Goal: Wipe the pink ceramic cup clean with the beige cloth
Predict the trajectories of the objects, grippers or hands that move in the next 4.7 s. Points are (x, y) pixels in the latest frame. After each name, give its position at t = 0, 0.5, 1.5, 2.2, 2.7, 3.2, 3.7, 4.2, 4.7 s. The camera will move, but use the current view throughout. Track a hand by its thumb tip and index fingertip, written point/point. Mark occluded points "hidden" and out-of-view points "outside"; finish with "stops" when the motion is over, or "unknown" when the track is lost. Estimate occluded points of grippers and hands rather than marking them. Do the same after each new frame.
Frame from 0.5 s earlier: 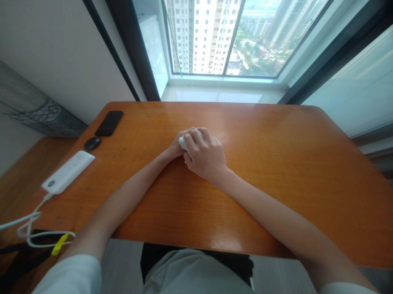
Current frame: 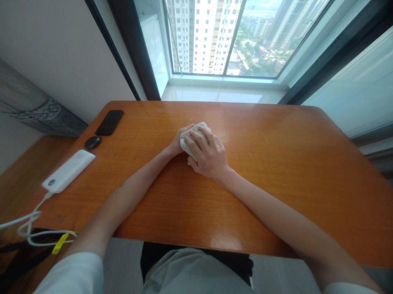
left hand: (194, 125)/(195, 134) (200, 135)/(198, 134) (196, 142)/(193, 145) (198, 140)/(197, 141) unknown
right hand: (191, 154)/(183, 139) (196, 148)/(189, 135) (194, 139)/(193, 141) (194, 140)/(194, 139) (195, 144)/(192, 137) (199, 151)/(192, 136) (201, 154)/(192, 137) stops

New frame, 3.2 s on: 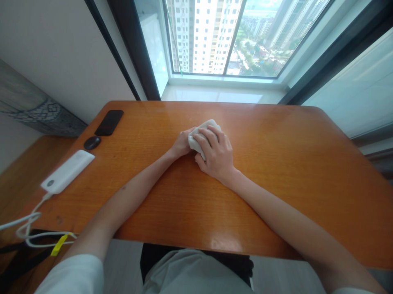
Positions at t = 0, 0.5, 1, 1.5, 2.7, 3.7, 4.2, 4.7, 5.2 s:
beige cloth: (201, 137) (201, 137) (201, 138) (202, 138) (194, 144) (194, 133) (194, 132) (192, 130) (185, 131)
left hand: (201, 139)/(200, 138) (199, 139)/(199, 138) (200, 138)/(197, 138) (197, 136)/(197, 136) (203, 142)/(202, 140) (195, 137)/(189, 143) (197, 133)/(195, 133) unknown
right hand: (199, 151)/(192, 136) (201, 154)/(192, 137) (201, 155)/(192, 140) (201, 157)/(191, 139) (201, 152)/(190, 145) (192, 146)/(184, 138) (190, 149)/(181, 138) (189, 150)/(180, 137) (186, 151)/(175, 140)

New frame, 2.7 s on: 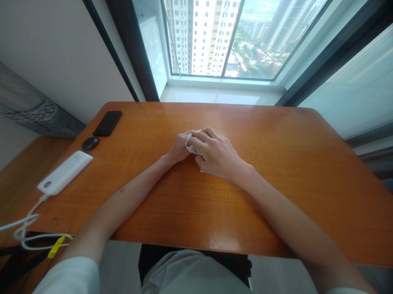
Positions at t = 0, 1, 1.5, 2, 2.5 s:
beige cloth: (192, 145) (192, 134) (192, 133) (190, 131) (184, 132)
left hand: (201, 143)/(200, 141) (193, 138)/(187, 144) (195, 134)/(194, 134) unknown
right hand: (200, 153)/(189, 146) (190, 147)/(183, 139) (188, 150)/(179, 139) (188, 150)/(178, 138) (184, 151)/(174, 140)

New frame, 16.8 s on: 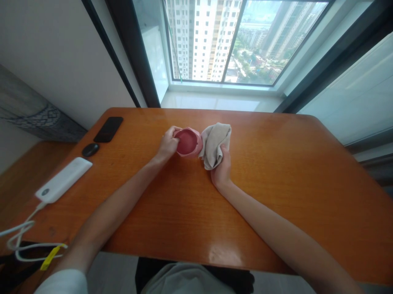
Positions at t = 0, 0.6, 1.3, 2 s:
pink ceramic cup: (188, 143) (207, 154) stops
beige cloth: (215, 145) (223, 137) (248, 147) (208, 203)
left hand: (180, 139)/(182, 132) (211, 175)/(208, 138) (209, 167)/(206, 140) (192, 202)/(192, 200)
right hand: (222, 144)/(213, 145) (226, 141)/(219, 146) (262, 146)/(255, 145) (223, 192)/(207, 199)

